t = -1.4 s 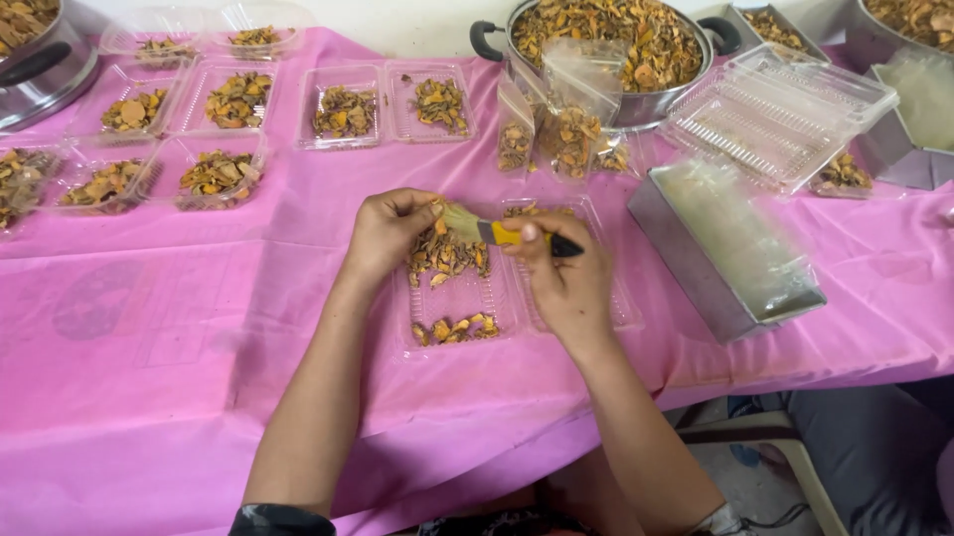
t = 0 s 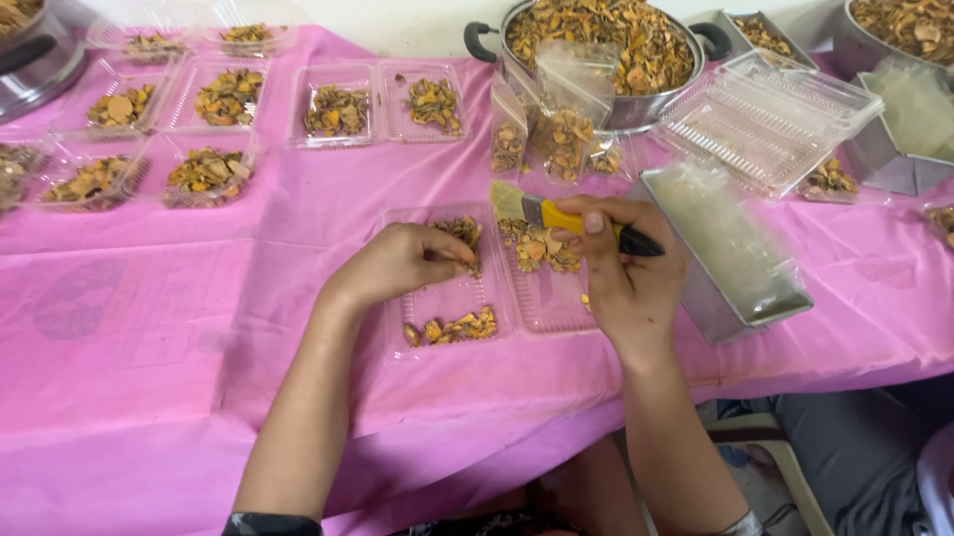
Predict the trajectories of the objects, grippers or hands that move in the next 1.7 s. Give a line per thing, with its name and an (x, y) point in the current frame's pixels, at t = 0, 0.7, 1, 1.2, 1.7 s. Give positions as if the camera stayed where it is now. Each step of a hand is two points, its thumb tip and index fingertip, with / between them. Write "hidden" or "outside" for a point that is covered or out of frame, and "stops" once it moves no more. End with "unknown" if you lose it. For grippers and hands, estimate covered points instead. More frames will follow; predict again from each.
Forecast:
yellow and black paintbrush: (565, 219) (562, 223) (563, 226) (566, 229) (488, 252)
left hand: (461, 273)/(475, 258) (435, 252)/(428, 248) (429, 254)/(423, 250) (424, 245)/(421, 244) (434, 208)/(439, 197)
right hand: (590, 210)/(568, 211) (585, 210)/(572, 218) (593, 210)/(572, 218) (600, 213)/(579, 221) (495, 241)/(489, 246)

